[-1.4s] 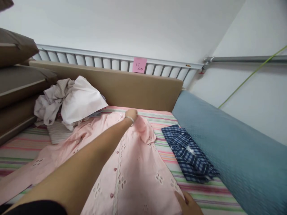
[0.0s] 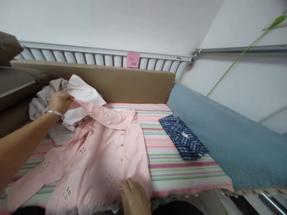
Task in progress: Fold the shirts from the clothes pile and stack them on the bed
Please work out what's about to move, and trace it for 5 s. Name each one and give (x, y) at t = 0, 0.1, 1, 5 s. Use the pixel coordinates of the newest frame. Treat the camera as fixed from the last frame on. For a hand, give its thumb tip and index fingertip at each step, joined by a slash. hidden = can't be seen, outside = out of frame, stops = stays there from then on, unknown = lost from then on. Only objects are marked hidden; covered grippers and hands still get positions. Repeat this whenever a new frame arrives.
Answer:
pink embroidered shirt: (105, 155) (105, 155) (107, 161) (116, 143)
left hand: (71, 98)/(72, 97) (72, 107)/(74, 106) (130, 195)/(125, 201) (114, 123)/(113, 118)
right hand: (127, 191)/(120, 189) (127, 192)/(121, 188) outside unknown

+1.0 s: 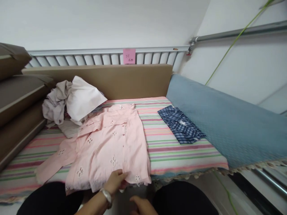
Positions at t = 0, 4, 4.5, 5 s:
pink embroidered shirt: (110, 146) (118, 134) (115, 135) (112, 136)
left hand: (130, 171)/(127, 177) (115, 116)/(114, 112) unknown

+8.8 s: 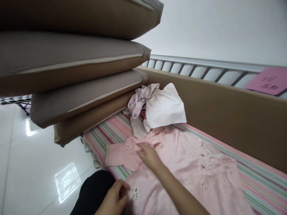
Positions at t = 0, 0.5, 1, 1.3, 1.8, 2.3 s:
pink embroidered shirt: (184, 176) (175, 178) (173, 180) (167, 196) outside outside
right hand: (138, 152)/(135, 144) (119, 151)/(119, 146) (122, 143)/(121, 141) (145, 125)/(146, 124) (197, 84)/(197, 86) (205, 61)/(205, 58)

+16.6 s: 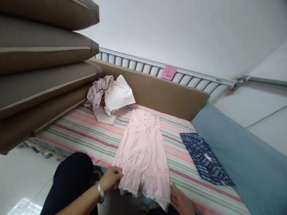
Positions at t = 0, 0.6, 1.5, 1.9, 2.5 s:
pink embroidered shirt: (143, 152) (144, 154) (148, 170) (147, 169) (145, 139)
left hand: (126, 173)/(120, 176) (119, 177)/(114, 174) (128, 199)/(130, 191) (125, 197)/(129, 192) (132, 134)/(133, 134)
right hand: (172, 182)/(169, 185) (163, 193)/(161, 190) outside/(182, 205) unknown

